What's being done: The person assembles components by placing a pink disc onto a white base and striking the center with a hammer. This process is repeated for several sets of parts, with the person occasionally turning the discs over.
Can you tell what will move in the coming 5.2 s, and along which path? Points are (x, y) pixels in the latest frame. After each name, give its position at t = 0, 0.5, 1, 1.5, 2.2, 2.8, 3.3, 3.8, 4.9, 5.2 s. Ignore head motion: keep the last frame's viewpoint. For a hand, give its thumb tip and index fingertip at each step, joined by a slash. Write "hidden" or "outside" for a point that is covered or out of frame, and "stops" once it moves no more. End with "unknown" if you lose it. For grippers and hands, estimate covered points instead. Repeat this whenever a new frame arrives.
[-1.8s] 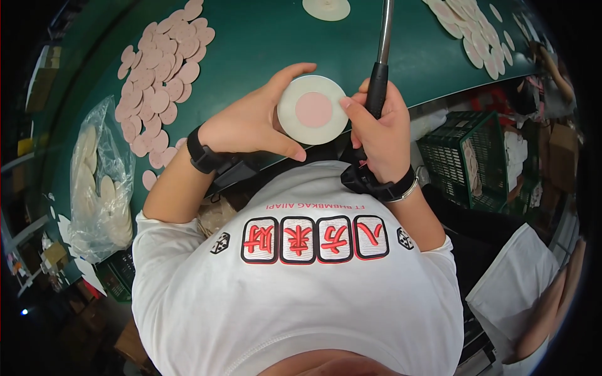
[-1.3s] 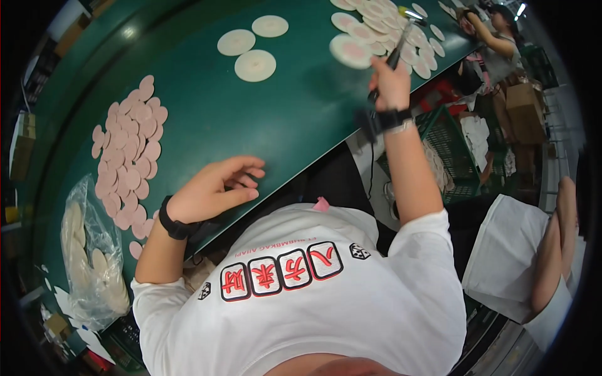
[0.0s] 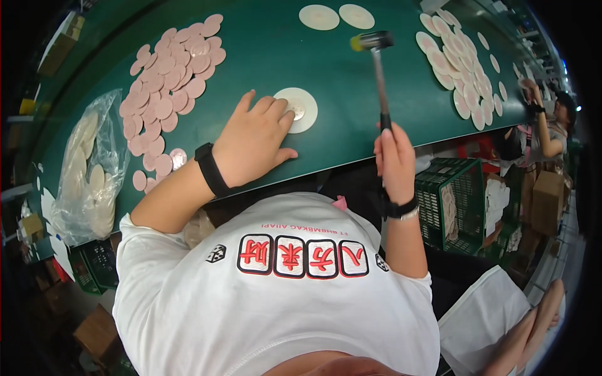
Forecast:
mallet with black grip and yellow tip: (384, 105) (346, 150) (332, 146) (358, 147) (350, 149) (353, 152) (354, 146) (347, 153) (364, 161) (369, 149)
left hand: (292, 153)/(289, 116) (290, 162)/(283, 122) (290, 164)/(289, 117) (295, 170)/(291, 133) (292, 148)/(290, 108) (290, 160)/(284, 118) (269, 132)/(277, 111) (268, 139)/(282, 119) (290, 135)/(294, 102) (293, 131)/(297, 103)
right hand: (382, 133)/(378, 126) (354, 178)/(358, 155) (346, 173)/(348, 150) (362, 180)/(366, 157) (356, 175)/(360, 158) (350, 180)/(358, 159) (359, 176)/(364, 154) (353, 182)/(360, 163) (364, 191)/(368, 174) (367, 178)/(368, 163)

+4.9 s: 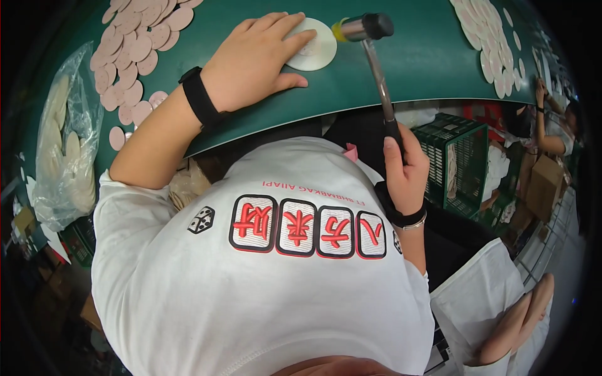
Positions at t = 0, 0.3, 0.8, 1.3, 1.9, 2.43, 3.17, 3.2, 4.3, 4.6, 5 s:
mallet with black grip and yellow tip: (387, 105) (393, 92) (410, 64) (438, 49) (448, 49) (438, 42) (395, 93) (389, 101) (384, 94) (387, 101) (385, 102)
white disc with pink center: (309, 44) (313, 38) (331, 83) (376, 55) hidden hidden hidden hidden hidden hidden hidden
white disc with pink center: outside outside outside outside outside outside (340, 46) (340, 46) (345, 43) stops
white disc: outside outside outside outside outside outside (271, 41) stops
left hand: (301, 68)/(309, 29) (306, 63)/(313, 31) (308, 47)/(317, 69) (312, 71)/(324, 61) (350, 32)/(351, 10) (375, 7)/outside (324, 112)/(318, 59) (324, 112)/(318, 60) (340, 119)/(343, 69) (324, 99)/(322, 50) (335, 119)/(336, 69)
right hand: (385, 139)/(389, 120) (389, 125)/(390, 108) (371, 95)/(380, 89) (410, 67)/(419, 64) (429, 57)/(430, 63) (417, 55)/(418, 61) (398, 126)/(402, 108) (395, 129)/(400, 110) (387, 124)/(394, 106) (392, 135)/(400, 116) (388, 131)/(397, 114)

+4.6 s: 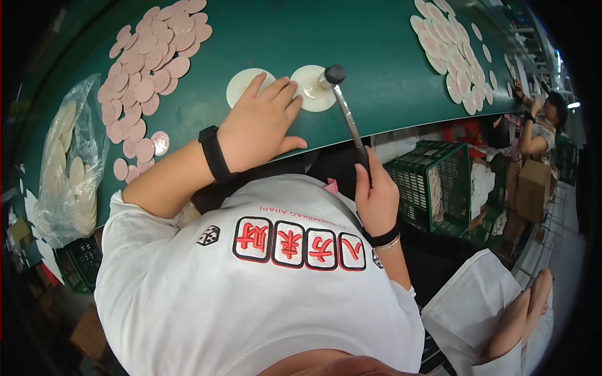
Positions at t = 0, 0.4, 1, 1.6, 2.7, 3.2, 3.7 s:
mallet with black grip and yellow tip: (357, 137) (355, 138) (372, 148) (370, 150) (367, 131) (389, 110) (399, 95)
white disc with pink center: (313, 88) (313, 93) (313, 91) (317, 96) (306, 127) (331, 133) (352, 116)
left hand: (300, 141)/(298, 97) (310, 158)/(309, 113) (298, 141)/(297, 96) (294, 143)/(297, 99) (292, 159)/(304, 130) (312, 113)/(322, 123) (311, 128)/(322, 129)
right hand: (362, 167)/(369, 150) (360, 164)/(367, 148) (364, 176)/(372, 159) (363, 176)/(372, 159) (354, 162)/(357, 160) (353, 139)/(361, 136) (375, 118)/(383, 119)

